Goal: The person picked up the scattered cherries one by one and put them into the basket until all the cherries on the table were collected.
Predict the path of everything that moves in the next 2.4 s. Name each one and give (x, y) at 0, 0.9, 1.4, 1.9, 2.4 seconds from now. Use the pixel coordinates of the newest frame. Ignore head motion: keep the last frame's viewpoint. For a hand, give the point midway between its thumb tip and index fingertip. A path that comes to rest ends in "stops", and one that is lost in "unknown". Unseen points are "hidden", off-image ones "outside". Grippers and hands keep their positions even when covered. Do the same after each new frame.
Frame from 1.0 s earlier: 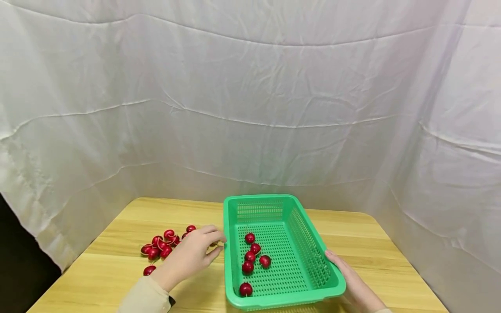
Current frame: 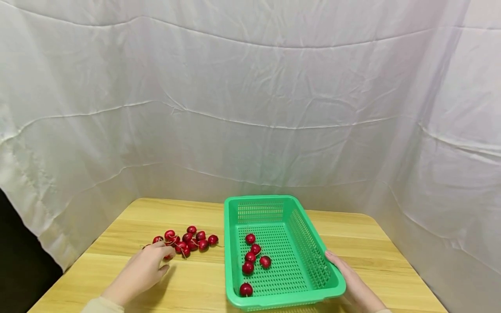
left hand: (173, 266) (168, 269) (163, 268) (156, 272) (156, 274)

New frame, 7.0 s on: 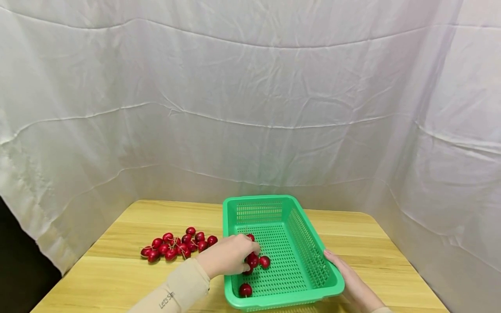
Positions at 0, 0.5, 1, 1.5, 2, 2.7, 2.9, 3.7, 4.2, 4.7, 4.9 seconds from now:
single red cherry: (253, 260) (265, 293) stops
left hand: (254, 265) (255, 260) (236, 247) (199, 250) (176, 260) (175, 266) (175, 266) (176, 255) stops

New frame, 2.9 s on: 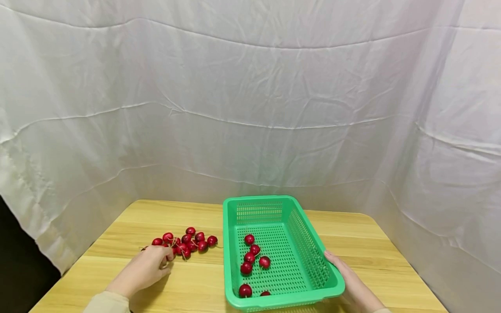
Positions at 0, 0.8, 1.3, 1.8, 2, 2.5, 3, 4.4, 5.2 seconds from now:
bunch of red cherries: (170, 244) (170, 244) (170, 246) (171, 245) (171, 245) (174, 246) (175, 247) (175, 252) (176, 255)
left hand: (175, 266) (176, 255) (176, 255) (174, 254) (173, 253) (174, 249) (175, 249) (175, 243) (178, 240)

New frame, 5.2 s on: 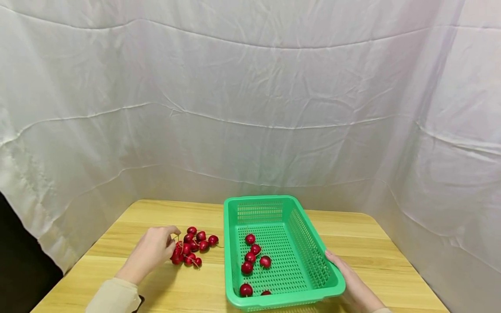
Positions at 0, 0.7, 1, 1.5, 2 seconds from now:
bunch of red cherries: (177, 255) (180, 254) (181, 253) (179, 258) (173, 266)
left hand: (179, 239) (179, 238) (180, 238) (178, 244) (174, 253)

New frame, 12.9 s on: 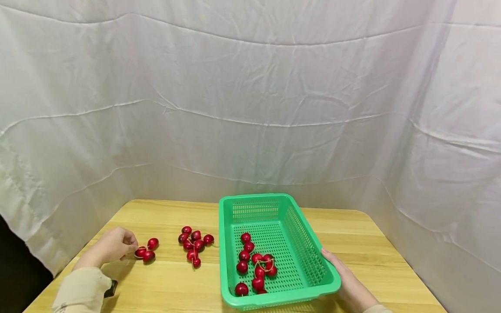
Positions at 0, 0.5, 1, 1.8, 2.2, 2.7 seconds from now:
pair of red cherries: (151, 250) (150, 250) (150, 250) (161, 238) (185, 229) (219, 234)
left hand: (138, 248) (139, 249) (139, 247) (152, 234) (175, 225) (210, 226)

